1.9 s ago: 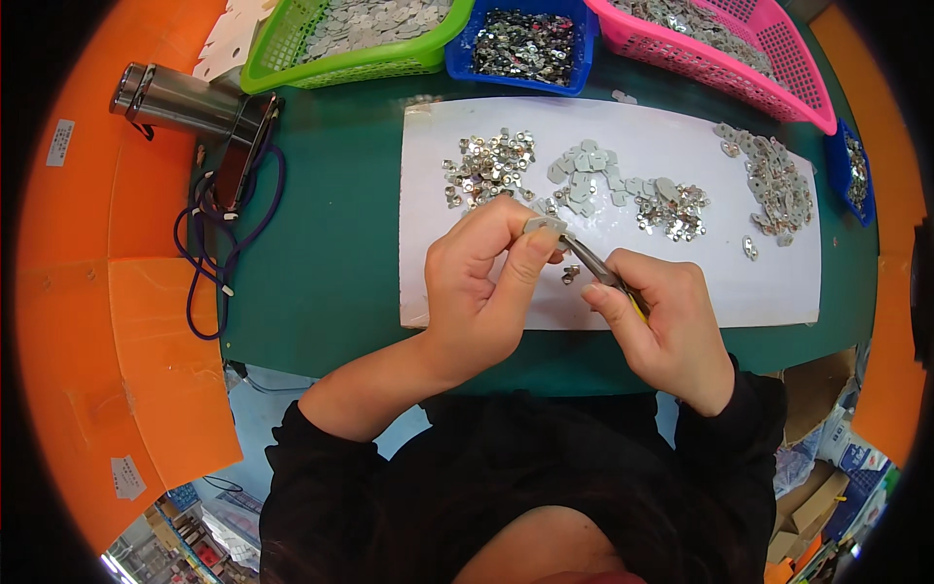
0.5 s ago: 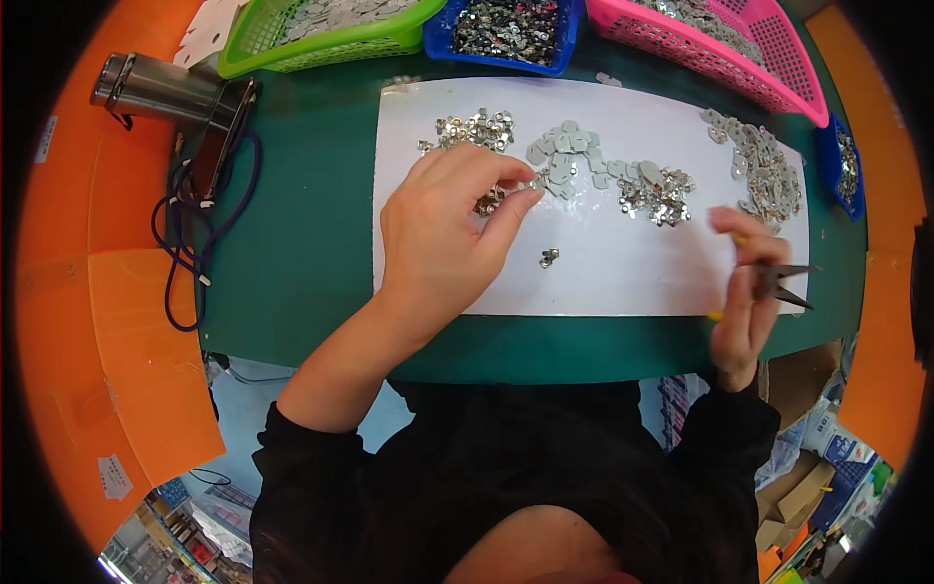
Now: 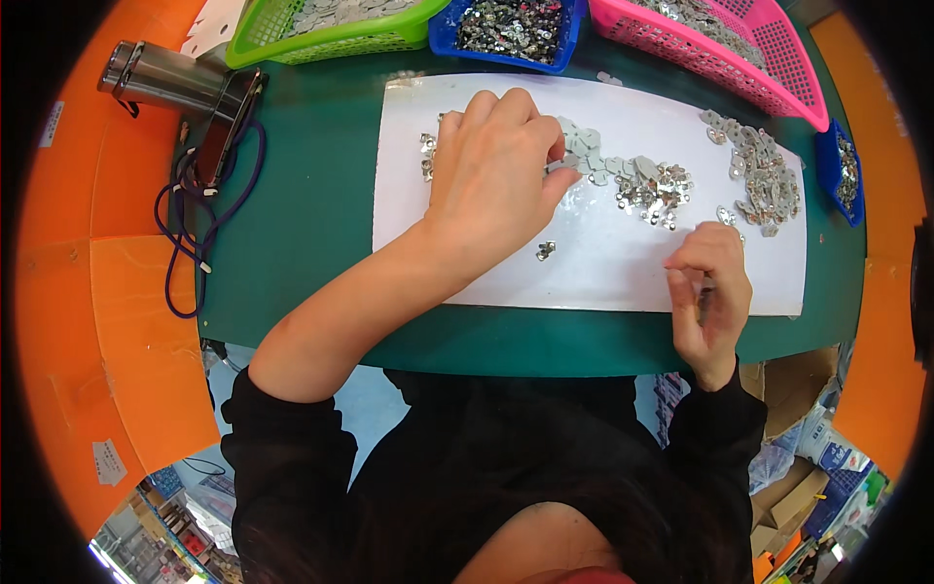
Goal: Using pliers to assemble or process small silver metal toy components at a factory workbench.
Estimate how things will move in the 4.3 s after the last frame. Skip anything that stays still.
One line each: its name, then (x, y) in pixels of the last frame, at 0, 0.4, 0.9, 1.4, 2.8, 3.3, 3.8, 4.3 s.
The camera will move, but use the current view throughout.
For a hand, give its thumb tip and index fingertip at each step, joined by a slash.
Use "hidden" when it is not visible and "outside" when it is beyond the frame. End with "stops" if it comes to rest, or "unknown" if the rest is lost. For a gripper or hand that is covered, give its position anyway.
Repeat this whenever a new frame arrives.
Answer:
yellow-handled needle-nose pliers: (703, 292) (563, 267) (688, 205) (648, 221) (663, 214) (668, 221) (665, 216) (672, 274)
grey oval plate: hidden (537, 125) (564, 188) (573, 194) (594, 242) (601, 250) stops
small silver metal clip: (547, 248) (574, 230) (618, 202) (578, 196) (595, 225) (599, 241) (600, 243) (596, 248)
left hand: (563, 165)/(549, 152) (538, 129)/(536, 121) (555, 189)/(561, 170) (554, 195)/(552, 184) (565, 247)/(578, 241) (559, 253)/(581, 247) (565, 256)/(576, 250) (572, 258)/(573, 254)
right hand: (674, 272)/(677, 263) (575, 269)/(561, 249) (620, 209)/(622, 204) (588, 209)/(595, 202) (612, 229)/(610, 229) (607, 243)/(610, 236) (614, 242)/(610, 233) (609, 266)/(622, 233)

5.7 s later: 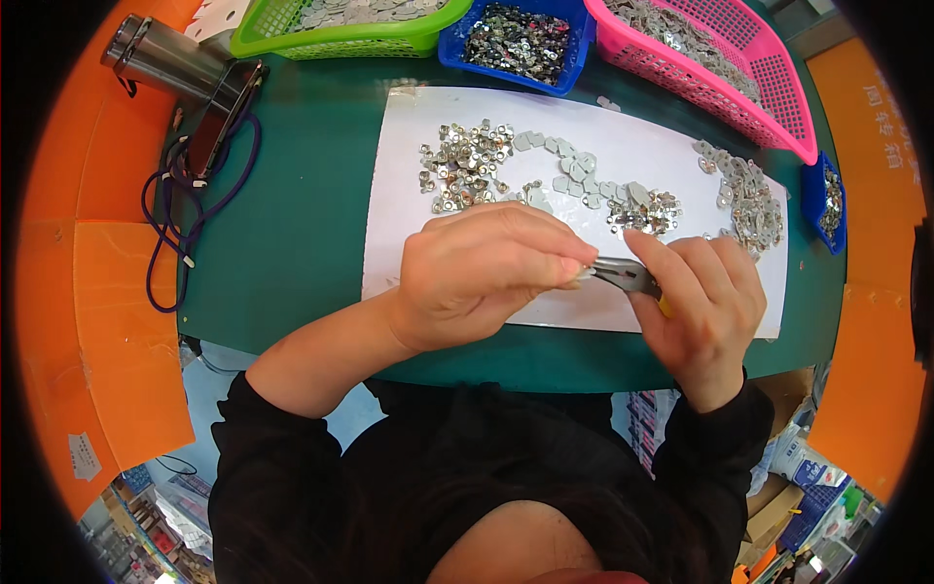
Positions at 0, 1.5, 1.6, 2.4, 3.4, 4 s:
yellow-handled needle-nose pliers: (635, 276) (613, 273) (616, 271) (600, 269) (648, 233) (669, 222)
grey oval plate: (585, 273) (562, 226) (569, 233) (566, 230) (537, 179) (553, 195)
small silver metal clip: (591, 269) (564, 236) (571, 243) (568, 239) hidden (561, 210)
left hand: (561, 276)/(571, 278) (552, 224)/(545, 208) (556, 229)/(550, 212) (557, 229)/(552, 216) (532, 178)/(539, 159) (549, 202)/(549, 187)
right hand: (656, 283)/(643, 244) (591, 296)/(615, 310) (596, 294)/(621, 308) (579, 290)/(610, 298) (640, 235)/(653, 218) (638, 226)/(647, 214)

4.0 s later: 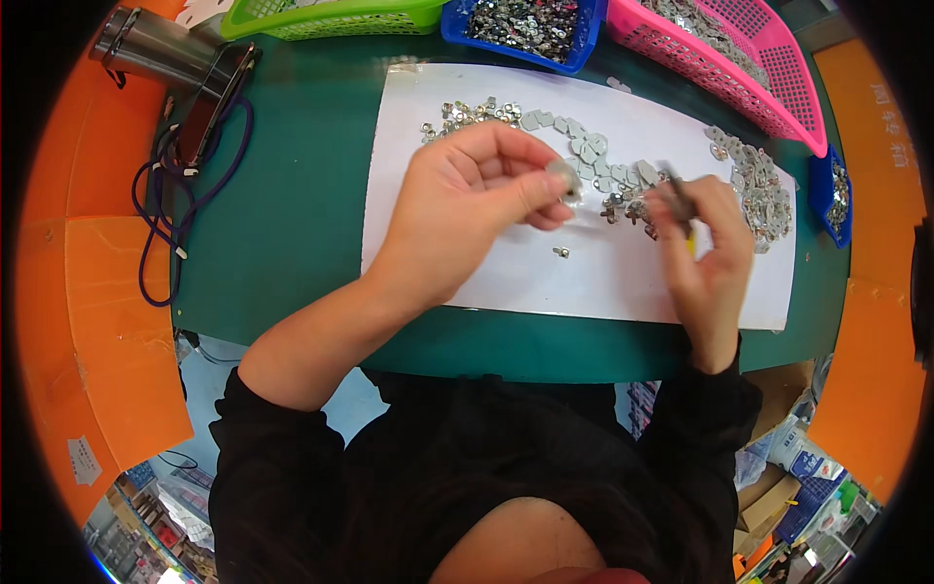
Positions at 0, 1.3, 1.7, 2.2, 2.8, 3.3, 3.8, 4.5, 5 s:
yellow-handled needle-nose pliers: (682, 209) (669, 239) (669, 246) (663, 289) (642, 260) (617, 300) (614, 294) (612, 297) (625, 285)
grey oval plate: (563, 178) (599, 254) (598, 255) (604, 262) (595, 252) (586, 267) (580, 264) (569, 245) (578, 259)
small silver metal clip: hidden (609, 249) (607, 249) (611, 254) (593, 246) (592, 254) (586, 253) (575, 236) (587, 253)
left hand: (560, 185)/(558, 170) (585, 259)/(601, 214) (583, 255)/(604, 232) (586, 264)/(604, 237) (577, 246)/(574, 246) (571, 243)/(567, 252) (567, 240)/(563, 249) (562, 227)/(551, 236) (568, 235)/(560, 248)
right hand: (649, 212)/(659, 200) (616, 252)/(618, 242) (608, 259)/(618, 235) (614, 269)/(627, 250) (605, 265)/(617, 256) (642, 302)/(609, 382) (633, 298)/(609, 368) (595, 313)/(618, 322) (618, 301)/(639, 310)

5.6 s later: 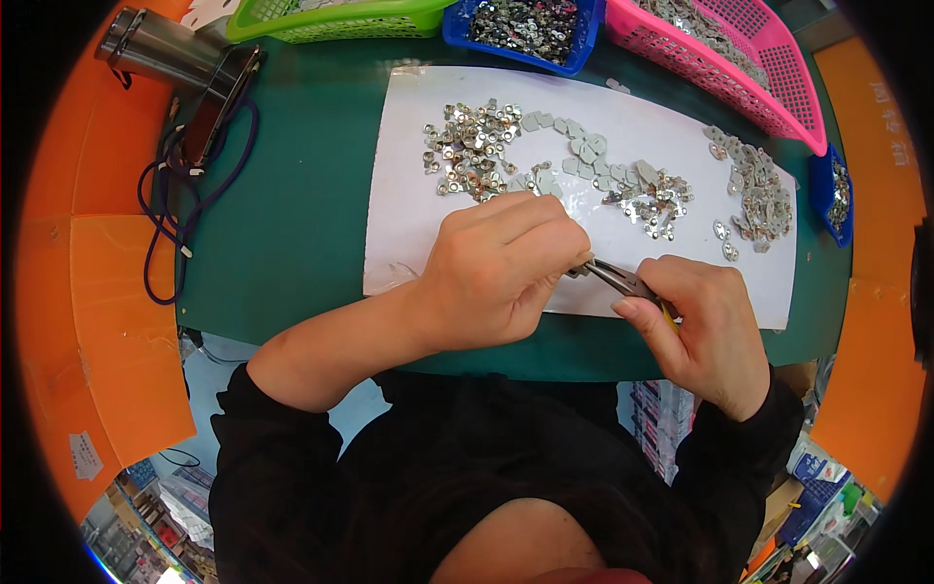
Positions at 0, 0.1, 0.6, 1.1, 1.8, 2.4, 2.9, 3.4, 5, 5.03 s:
yellow-handled needle-nose pliers: (633, 286) (631, 285) (627, 285) (616, 282) (592, 290) (691, 286) (749, 283) (719, 280) (661, 183) (657, 176)
left hand: (568, 248)/(567, 254) (567, 247)/(565, 254) (567, 244)/(564, 255) (562, 242)/(559, 252) (563, 265)/(563, 255) (565, 213)/(572, 185) (554, 183)/(559, 162) (535, 175)/(538, 159) (623, 82)/(621, 80) (626, 82)/(624, 79)
right hand: (617, 306)/(655, 305) (615, 306)/(652, 305) (612, 308)/(652, 303) (609, 299)/(644, 300) (588, 309)/(612, 306) (774, 218)/(773, 238) (711, 298)/(726, 268) (692, 286)/(702, 247) (658, 198)/(668, 175) (655, 194)/(665, 172)

